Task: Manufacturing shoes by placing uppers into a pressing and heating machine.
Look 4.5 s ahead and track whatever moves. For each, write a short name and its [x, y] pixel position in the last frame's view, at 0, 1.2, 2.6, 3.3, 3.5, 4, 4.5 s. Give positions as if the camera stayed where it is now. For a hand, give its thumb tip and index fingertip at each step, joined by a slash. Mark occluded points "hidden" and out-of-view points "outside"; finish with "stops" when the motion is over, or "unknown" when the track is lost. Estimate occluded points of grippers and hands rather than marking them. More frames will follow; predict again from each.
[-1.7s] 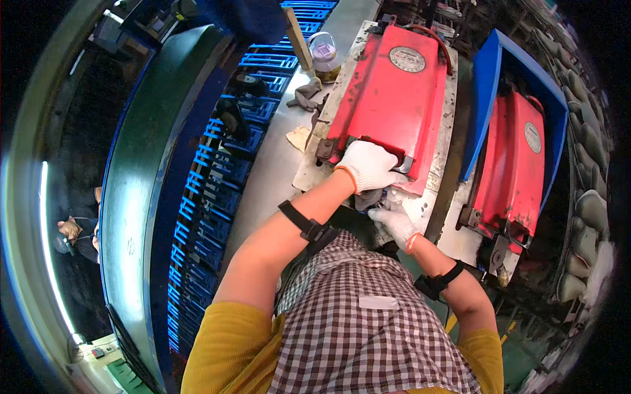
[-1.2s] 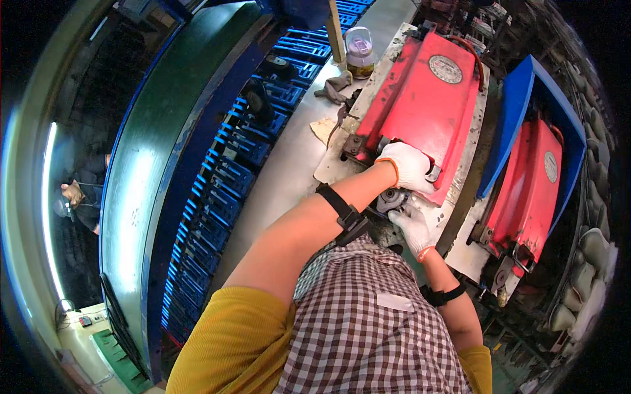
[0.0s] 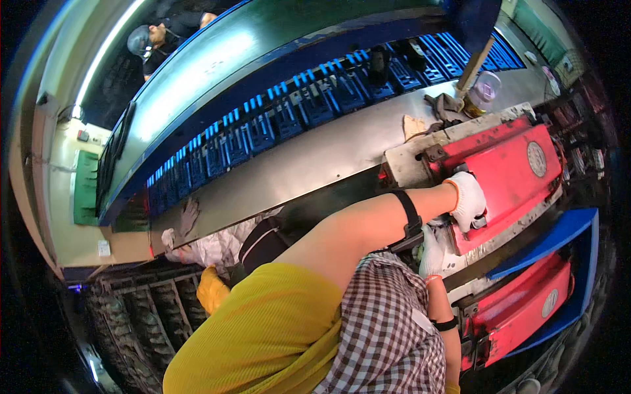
red press lid with round badge: [505, 177] [505, 177] [505, 177] [505, 177] [517, 167] [574, 188] [569, 173]
metal cam latch with lever: hidden hidden hidden [432, 229] [431, 215] [426, 216] [426, 216]
left hand: [463, 230]/[463, 216] [464, 223]/[470, 217] [465, 232]/[468, 222] [470, 229]/[467, 216] [498, 214]/[500, 205] [569, 155]/[592, 142] [406, 140]/[420, 124]
right hand: [424, 226]/[424, 226] [441, 227]/[430, 229] [434, 233]/[434, 229] [403, 196]/[388, 194] [408, 214]/[402, 220] [478, 166]/[508, 170] [420, 150]/[439, 140]

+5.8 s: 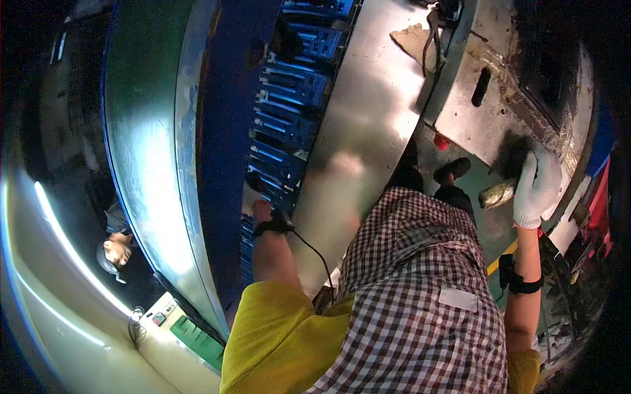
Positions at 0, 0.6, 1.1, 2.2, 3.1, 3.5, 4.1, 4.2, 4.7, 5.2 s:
red press lid with round badge: hidden hidden hidden [587, 92] [549, 61] [544, 59] stops
black shoe: [258, 183] [246, 191] [414, 96] [519, 86] hidden hidden hidden hidden hidden hidden
metal cam latch with lever: [513, 163] [513, 163] [513, 163] [513, 163] [510, 181] [517, 187] stops
metal cam latch with lever: [583, 264] [583, 264] [583, 264] [583, 264] [583, 264] [583, 264] [565, 244] [564, 241] [576, 257] [573, 254]
left hand: [246, 176]/[234, 191] [266, 199]/[253, 192] [406, 168]/[409, 124] unknown
right hand: [533, 154]/[534, 144] [528, 154]/[531, 146] [437, 178]/[460, 119] [547, 140]/[541, 127] [468, 185]/[454, 185] [551, 220]/[550, 215] [574, 246]/[571, 243] [572, 244]/[568, 241] [561, 252]/[564, 244] [587, 177]/[600, 174]

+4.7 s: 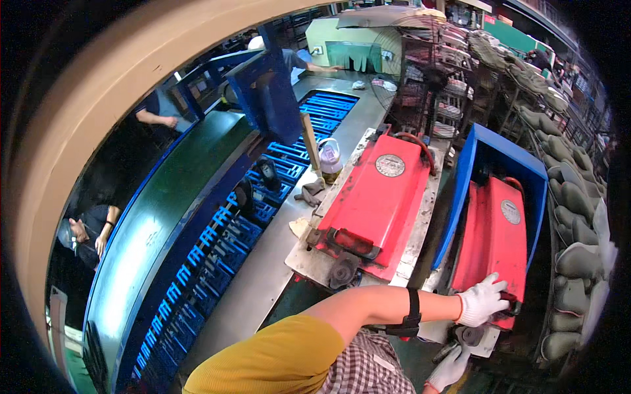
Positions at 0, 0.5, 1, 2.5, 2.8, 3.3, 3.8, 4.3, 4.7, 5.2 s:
red press lid with round badge: [496, 246] [524, 210] [531, 196] stops
black shoe: hidden hidden [462, 293] [233, 221] [226, 212] stops
left hand: [490, 315]/[500, 304] [545, 254]/[554, 230] [426, 270]/[430, 228] [230, 226]/[213, 222] [252, 233]/[242, 221] [367, 267]/[362, 260] [370, 271]/[365, 260] [370, 272]/[361, 259] unknown
right hand: [457, 346]/[463, 341] [474, 277]/[492, 266] [481, 310]/[476, 301] [370, 298]/[377, 280] [368, 296]/[374, 281] [353, 291]/[366, 290] [347, 295]/[360, 290] [345, 293]/[354, 289] stops

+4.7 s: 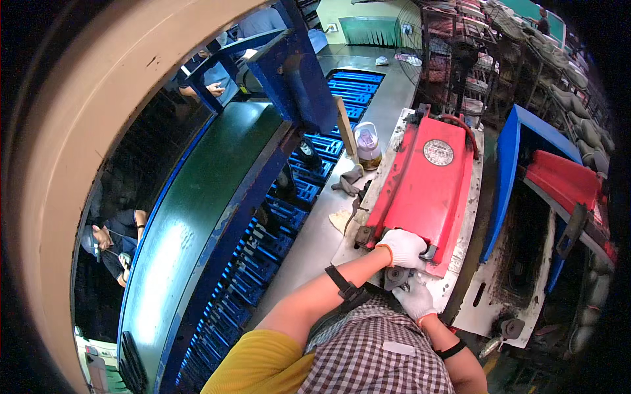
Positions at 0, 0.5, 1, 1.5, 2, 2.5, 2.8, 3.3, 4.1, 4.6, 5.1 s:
right hand: [394, 290]/[403, 284] [394, 291]/[402, 282] [394, 292]/[402, 283] [393, 291]/[403, 286] [393, 292]/[402, 285] [392, 291]/[397, 291] [395, 288]/[398, 288] [396, 288]/[399, 290] [394, 284]/[400, 288] [408, 290]/[416, 285] [408, 289]/[415, 283]

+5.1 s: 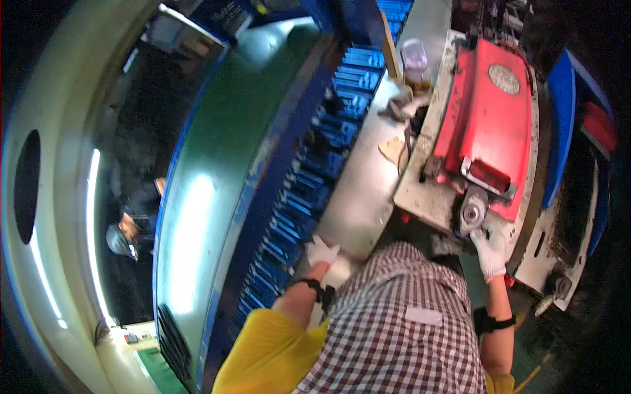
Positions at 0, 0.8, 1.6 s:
left hand: [340, 246]/[315, 234] [327, 227]/[319, 228] [330, 225]/[313, 225]

